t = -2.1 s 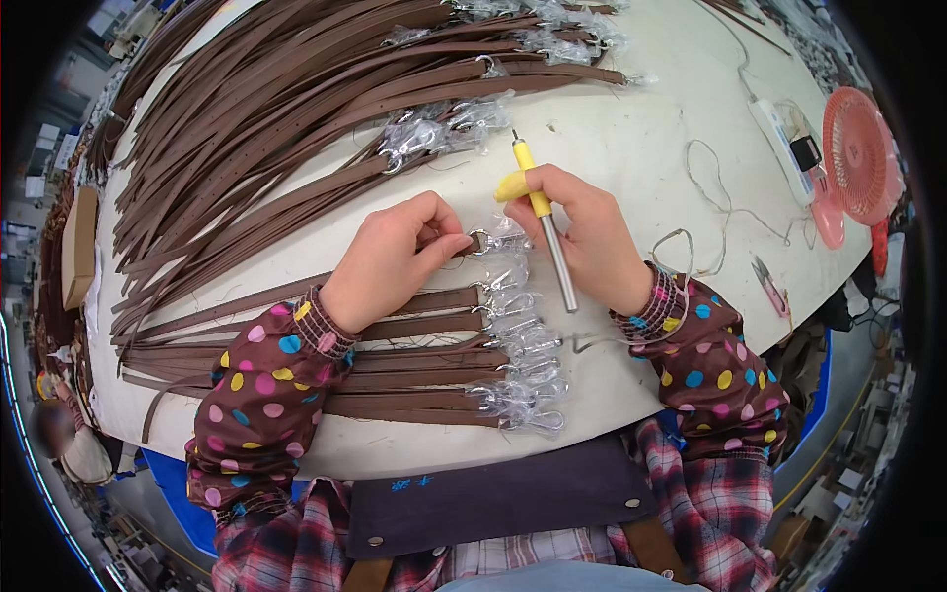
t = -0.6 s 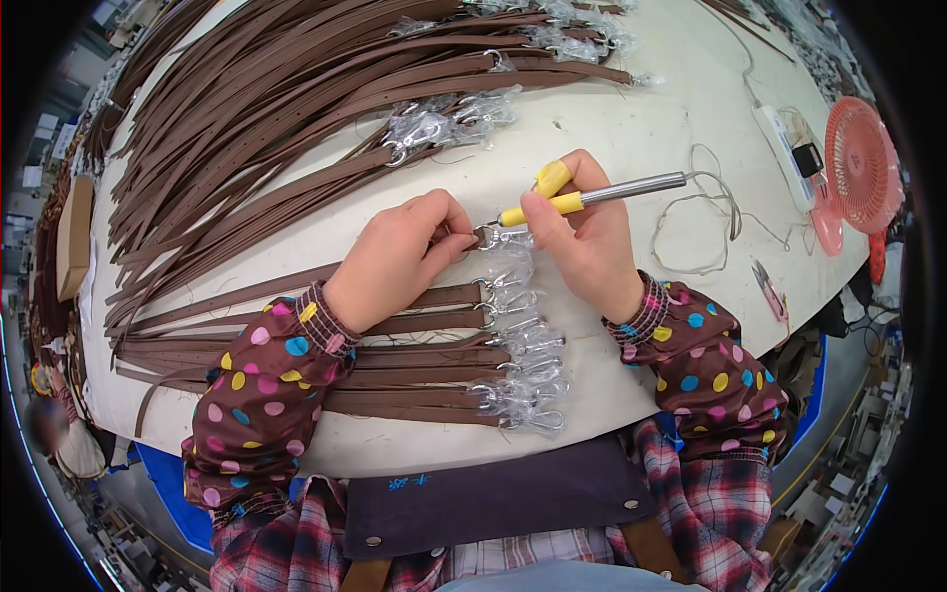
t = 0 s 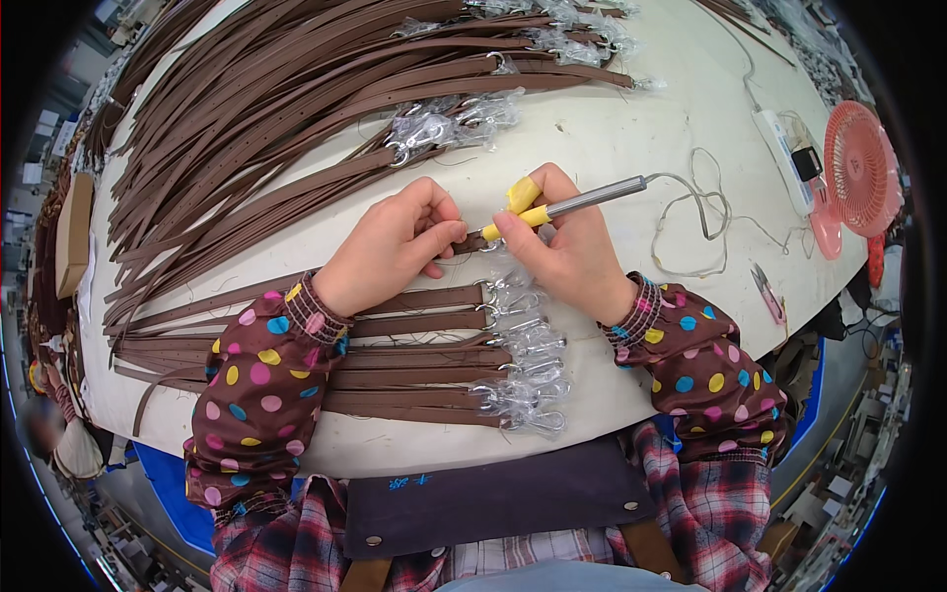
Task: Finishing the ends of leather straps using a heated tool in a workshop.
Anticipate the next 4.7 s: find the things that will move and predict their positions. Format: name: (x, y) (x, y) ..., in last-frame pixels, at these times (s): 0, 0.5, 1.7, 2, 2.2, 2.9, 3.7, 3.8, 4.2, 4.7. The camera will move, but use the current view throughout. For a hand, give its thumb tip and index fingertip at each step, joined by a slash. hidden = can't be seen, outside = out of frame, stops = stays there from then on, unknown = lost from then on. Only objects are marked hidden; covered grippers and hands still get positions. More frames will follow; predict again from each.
yellow and silver heated pen tool: (559, 209) (551, 209) (545, 207) (548, 207) (561, 216) (512, 240) (531, 220) (530, 220) (536, 221) (519, 235)
right hand: (495, 219)/(520, 207) (490, 222)/(516, 207) (485, 221)/(514, 205) (488, 221)/(516, 206) (495, 223)/(517, 209) (472, 245)/(485, 214) (491, 224)/(498, 202) (492, 220)/(499, 202) (485, 228)/(501, 197) (497, 249)/(497, 220)

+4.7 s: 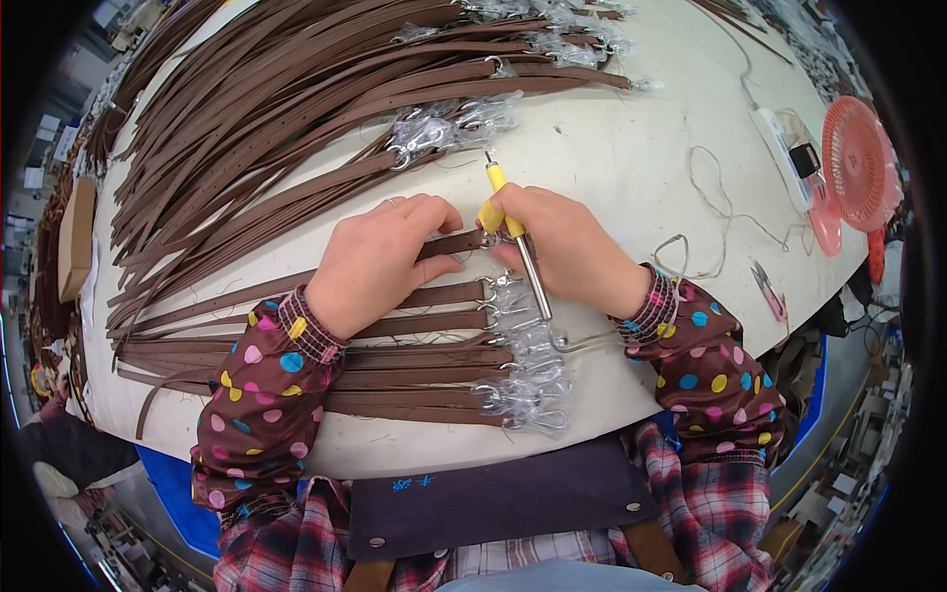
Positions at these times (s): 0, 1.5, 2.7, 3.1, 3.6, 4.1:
yellow and silver heated pen tool: (519, 237) (525, 235) (527, 241) (570, 207) (556, 217) (554, 220)
left hand: (452, 244)/(445, 220) (430, 275)/(427, 263) (444, 239)/(436, 233) (451, 234)/(442, 228) (451, 229)/(447, 225) (458, 220)/(456, 219)
right hand: (497, 252)/(497, 223) (498, 228)/(508, 218) (495, 242)/(505, 227) (509, 216)/(506, 198) (496, 229)/(519, 213) (493, 234)/(519, 217)

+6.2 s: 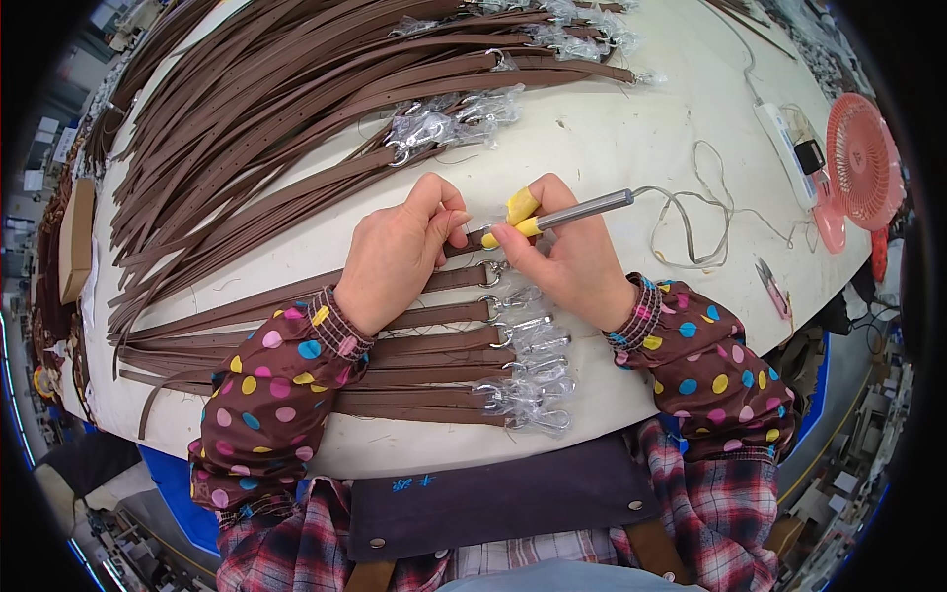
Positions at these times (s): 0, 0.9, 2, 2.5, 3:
yellow and silver heated pen tool: (553, 219) (567, 224) (533, 220) (543, 217) (586, 205)
left hand: (461, 215)/(451, 215) (454, 259)/(436, 235) (462, 239)/(450, 227) (431, 257)/(442, 247) (453, 270)/(446, 251)
right hand: (492, 235)/(520, 211) (500, 221)/(512, 195) (492, 228)/(507, 201) (512, 227)/(522, 196) (525, 210)/(518, 193)

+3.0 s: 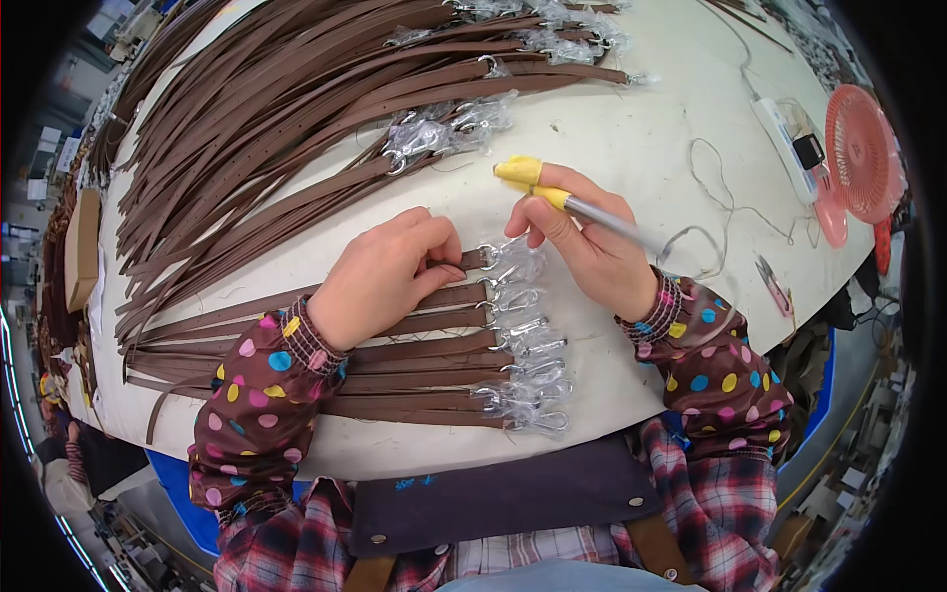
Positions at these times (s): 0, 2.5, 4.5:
yellow and silver heated pen tool: (580, 207) (549, 214) (544, 217)
left hand: (451, 275)/(443, 257) (454, 254)/(443, 244) (458, 242)/(444, 246)
right hand: (519, 214)/(512, 197) (491, 235)/(515, 214) (487, 237)/(515, 214)

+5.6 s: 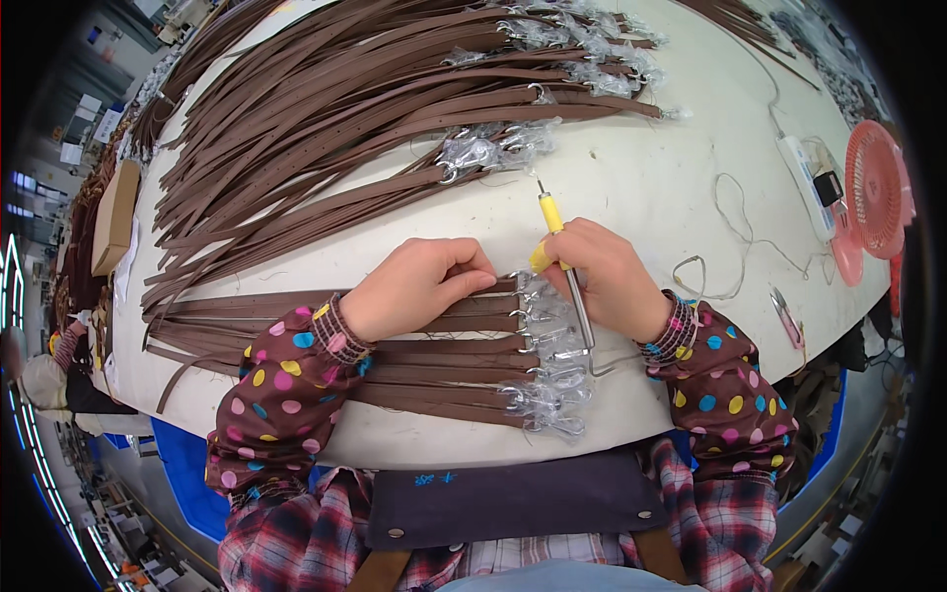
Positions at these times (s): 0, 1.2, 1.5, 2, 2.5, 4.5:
yellow and silver heated pen tool: (567, 265) (559, 238) (567, 234) (571, 238) (611, 198) (571, 214)
brown leather strap with metal clasp: hidden (330, 248) (330, 264) (342, 267) (350, 264) (353, 264)
left hand: (487, 282)/(479, 275) (465, 263)/(455, 241) (456, 269)/(443, 254) (490, 262)/(485, 231) (498, 258)/(491, 238) (497, 235)/(482, 239)
right hand: (558, 272)/(553, 262) (529, 257)/(537, 225) (534, 250)/(544, 224) (549, 248)/(551, 228) (567, 201)/(550, 180) (520, 231)/(541, 221)

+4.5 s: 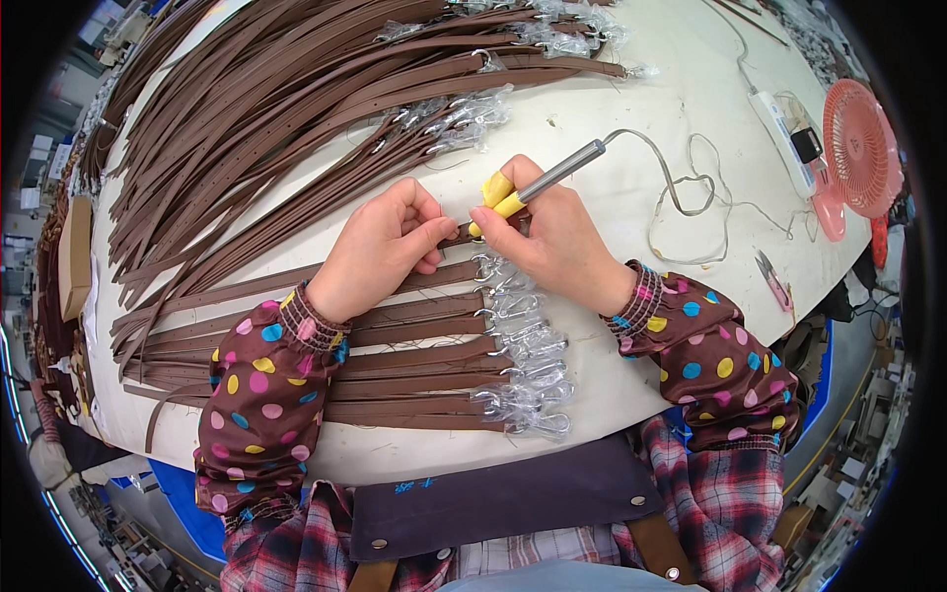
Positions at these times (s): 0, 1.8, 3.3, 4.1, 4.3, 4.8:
yellow and silver heated pen tool: (533, 189) (532, 184) (537, 224) (538, 198) stops

